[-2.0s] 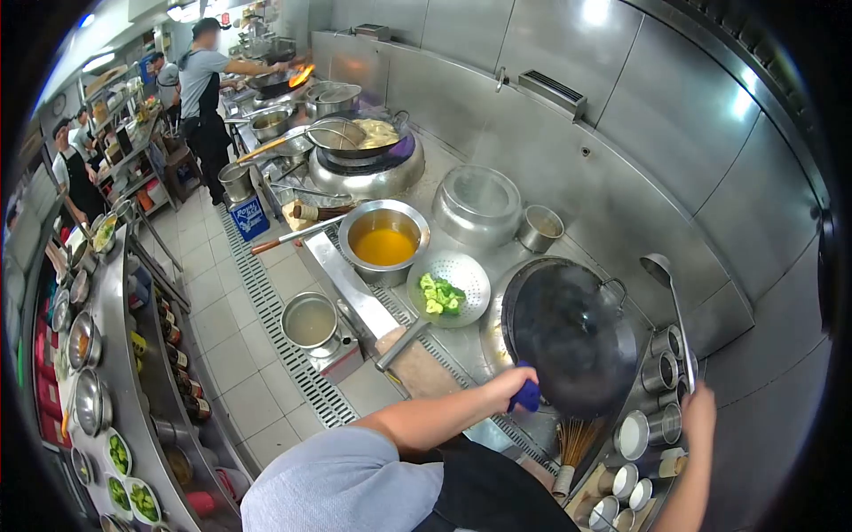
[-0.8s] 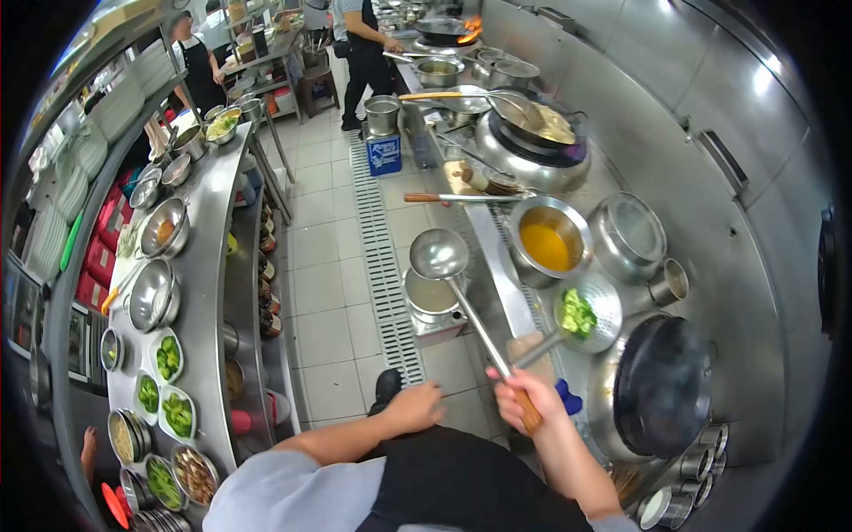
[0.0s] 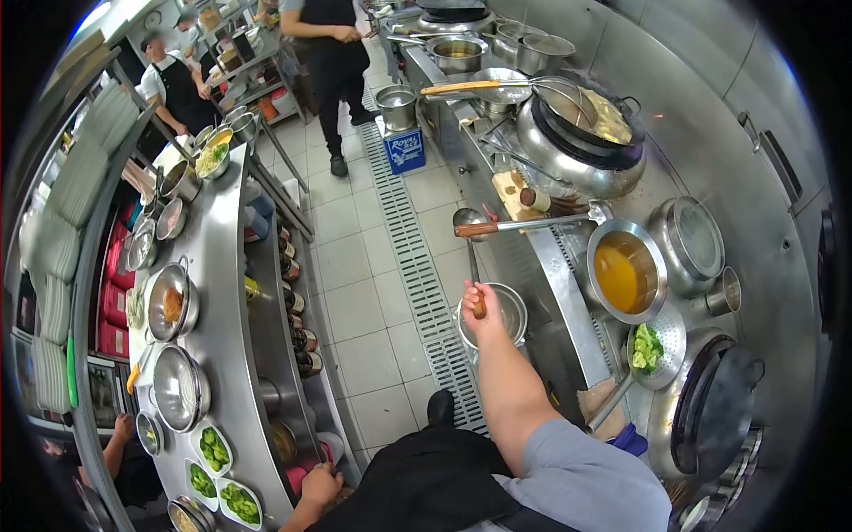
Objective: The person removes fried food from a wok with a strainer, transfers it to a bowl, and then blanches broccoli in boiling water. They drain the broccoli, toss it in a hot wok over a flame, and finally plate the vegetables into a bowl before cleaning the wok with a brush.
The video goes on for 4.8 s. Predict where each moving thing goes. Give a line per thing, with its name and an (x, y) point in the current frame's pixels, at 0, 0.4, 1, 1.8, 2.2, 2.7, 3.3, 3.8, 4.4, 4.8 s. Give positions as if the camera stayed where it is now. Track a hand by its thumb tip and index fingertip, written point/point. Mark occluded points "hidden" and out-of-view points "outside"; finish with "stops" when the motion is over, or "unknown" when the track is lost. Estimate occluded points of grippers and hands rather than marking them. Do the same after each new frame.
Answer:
steel ladle with wooden grip: (473, 259) (467, 291) (638, 464) (698, 377) (688, 357) (742, 428) (716, 488) outside stops
left hand: (340, 475)/(332, 472) (349, 465)/(341, 460) (445, 444)/(436, 436) (577, 510)/(571, 502) (560, 491)/(554, 484) (571, 508)/(577, 498) (570, 506)/(568, 494) (557, 501)/(558, 487) (576, 518)/(569, 510) (693, 502)/(693, 495)
right hand: (476, 283)/(469, 281) (471, 326)/(464, 325) outside/(620, 525) (681, 420)/(678, 416) (675, 398)/(673, 395) (722, 486)/(721, 468) outside/(689, 521) outside stops

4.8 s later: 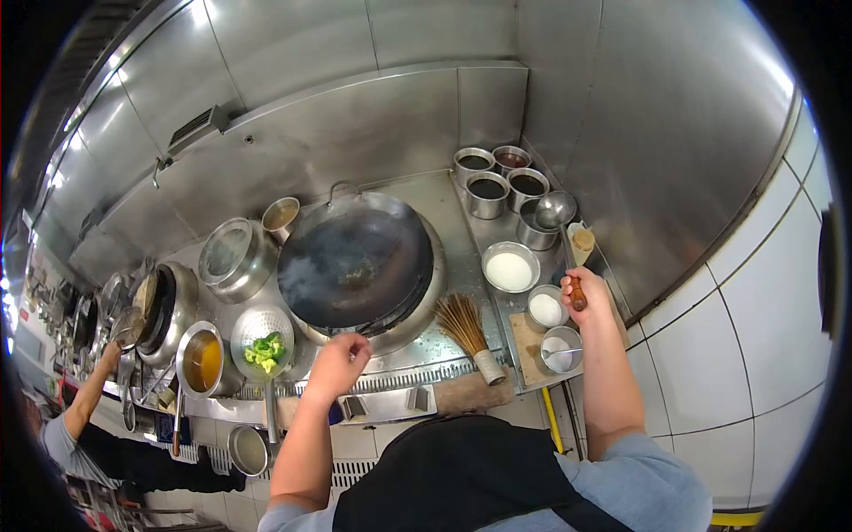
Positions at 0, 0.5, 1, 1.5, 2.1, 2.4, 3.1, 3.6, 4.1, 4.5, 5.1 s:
steel ladle with wooden grip: (566, 246) (542, 247) (438, 240) (546, 280) (546, 302) (546, 297) (529, 272) (406, 279) (378, 306) (383, 299) (361, 309)
left hand: (368, 352)/(366, 348) (368, 322)/(356, 328) (373, 326)/(361, 331) (480, 335)/(475, 336) (503, 286)/(509, 298) (502, 286)/(509, 298) (477, 345)/(478, 355) (392, 418)/(398, 422) (297, 418)/(301, 419) (277, 424)/(277, 429) (282, 438)/(283, 432)
right hand: (570, 269)/(573, 273) (569, 286)/(562, 286) (487, 329)/(479, 298) (581, 358)/(577, 337) (574, 373)/(577, 353) (571, 366)/(565, 356) (577, 328)/(560, 320) (439, 325)/(434, 321) (420, 353)/(412, 345) (422, 354)/(418, 341) (397, 358)/(390, 350)

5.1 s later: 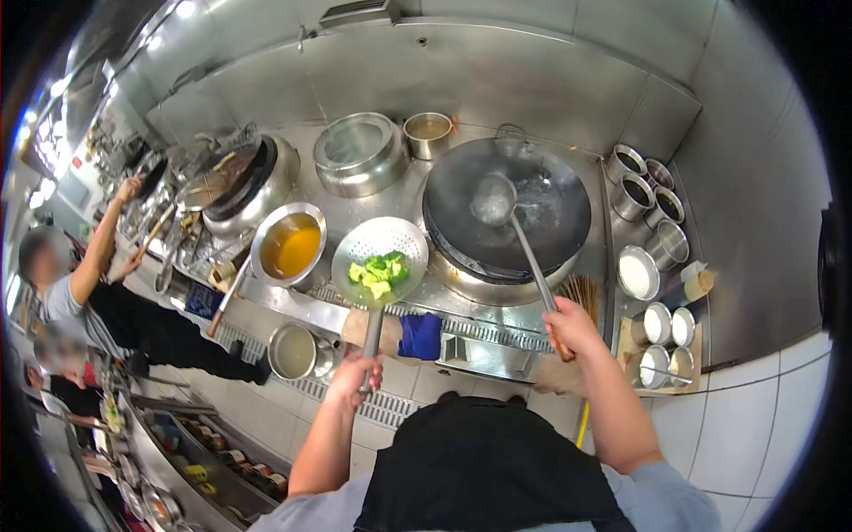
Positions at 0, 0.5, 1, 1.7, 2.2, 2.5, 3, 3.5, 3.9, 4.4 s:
steel ladle with wooden grip: (527, 255) (554, 264) (581, 254) (556, 242) (577, 294) (601, 261) (573, 232) (577, 264) (589, 284) (577, 258)
blue cloth: (421, 335) (421, 335) (421, 335) (421, 335) (421, 335) (424, 329) (421, 330) (472, 305) (499, 279) (497, 305)
perforated steel strainer: (379, 262) (391, 220) (465, 166) (378, 259) stops
portion of broccoli florets: (378, 273) (383, 230) (483, 202) (487, 225) (530, 220) (516, 201) (484, 216) (492, 231) (501, 223) (504, 197)
left hand: (377, 362)/(378, 354) (388, 354)/(385, 341) (431, 280)/(417, 255) (373, 341)/(375, 339) (406, 330)/(391, 321) (437, 341)/(413, 331) (410, 318)/(416, 315) (463, 292)/(477, 292) (500, 256)/(505, 260) (499, 289)/(500, 294)
right hand: (545, 318)/(538, 307) (575, 323)/(568, 314) (589, 309)/(588, 291) (576, 292)/(573, 273) (639, 370)/(630, 341) (613, 317)/(619, 293) (577, 287)/(576, 272) (607, 352)/(609, 322) (621, 364)/(627, 335) (618, 324)/(616, 296)

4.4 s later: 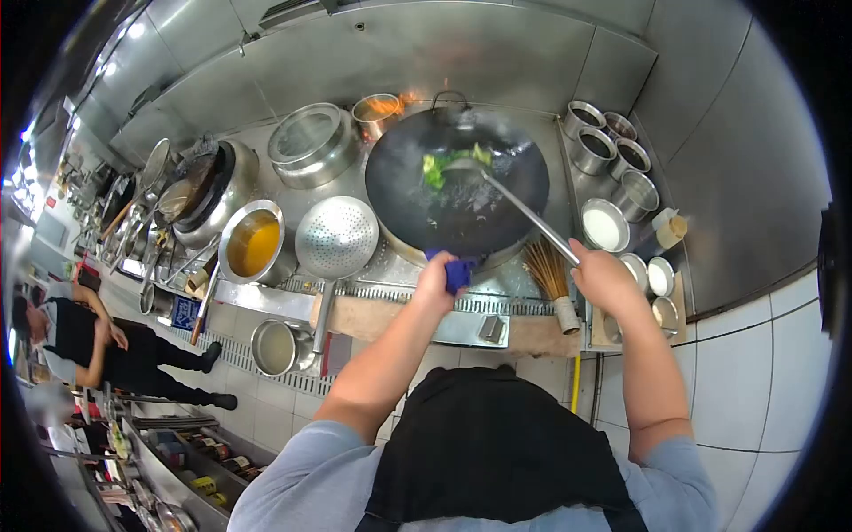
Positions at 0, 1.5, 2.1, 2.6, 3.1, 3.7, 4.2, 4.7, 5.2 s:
black wok: (457, 182) (454, 189) (441, 204) (461, 199) (443, 180) (436, 182) stops
steel ladle with wooden grip: (524, 213) (530, 266) (521, 281) (484, 209) (504, 249) (499, 282) (519, 304) (291, 511) outside
blue cloth: (453, 271) (436, 309) (412, 297) (416, 291) (432, 241) (372, 383) (418, 492) outside outside
portion of broccoli florets: (450, 164) (455, 172) (471, 224) (413, 136) (422, 188) (431, 243) (453, 317) (222, 503) outside
left hand: (452, 255)/(454, 260) (435, 297)/(435, 287) (416, 282)/(418, 284) (416, 277)/(418, 273) (434, 219)/(437, 229) (356, 362)/(383, 353) (406, 486)/(415, 471) outside outside
right hand: (578, 276)/(574, 247) (569, 314)/(569, 298) (570, 322)/(555, 316) (546, 258)/(506, 243) (566, 302)/(535, 286) (538, 320)/(508, 318) (558, 325)/(526, 329) (371, 516)/(353, 514) outside

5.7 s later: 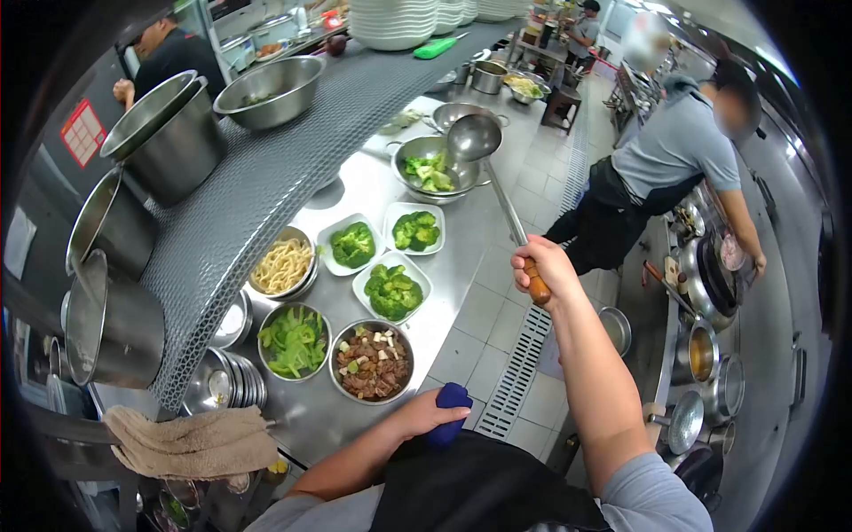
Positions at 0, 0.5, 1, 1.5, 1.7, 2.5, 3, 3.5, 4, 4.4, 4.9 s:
steel ladle with wooden grip: (505, 203) (658, 404) outside (731, 491) (746, 456) (749, 417) (751, 416) (728, 491) outside (744, 465) (735, 400)
blue cloth: (450, 412) (547, 422) (640, 477) (648, 461) (653, 447) stops
left hand: (467, 409)/(464, 402) (573, 416)/(558, 417) (656, 481)/(642, 475) (646, 467)/(647, 456) (651, 453)/(651, 448) (665, 439)/(668, 434) (632, 435)/(628, 431) (583, 493)/(582, 490) (570, 514)/(570, 513) (566, 501)/(570, 500) (532, 413)/(521, 403)
right hand: (519, 250)/(510, 238) (658, 474)/(650, 453) outside (709, 520)/(713, 512) (730, 476)/(730, 474) (739, 432)/(738, 434) (752, 427)/(747, 432) (718, 519)/(719, 506) outside (723, 494)/(725, 488) (733, 408)/(732, 409)

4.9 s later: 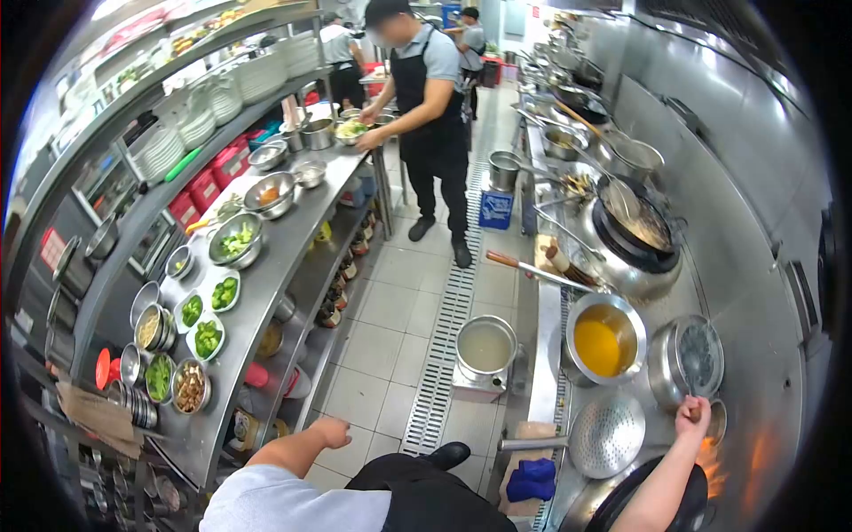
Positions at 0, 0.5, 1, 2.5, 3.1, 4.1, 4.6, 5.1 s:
steel ladle with wooden grip: (696, 383) (717, 436) outside (626, 524) (625, 523) (620, 506) (617, 491) (646, 464)
bamboo wok brush: outside outside outside hidden (644, 530) outside outside outside
left hand: (350, 440)/(345, 430) (369, 434)/(365, 424) (528, 478)/(521, 475) (591, 506)/(602, 503) (590, 509)/(587, 504) (584, 472)/(576, 460) (547, 496)/(528, 487) (561, 494)/(542, 492)
right hand: (696, 396)/(693, 398) (722, 468)/(717, 455) outside unknown

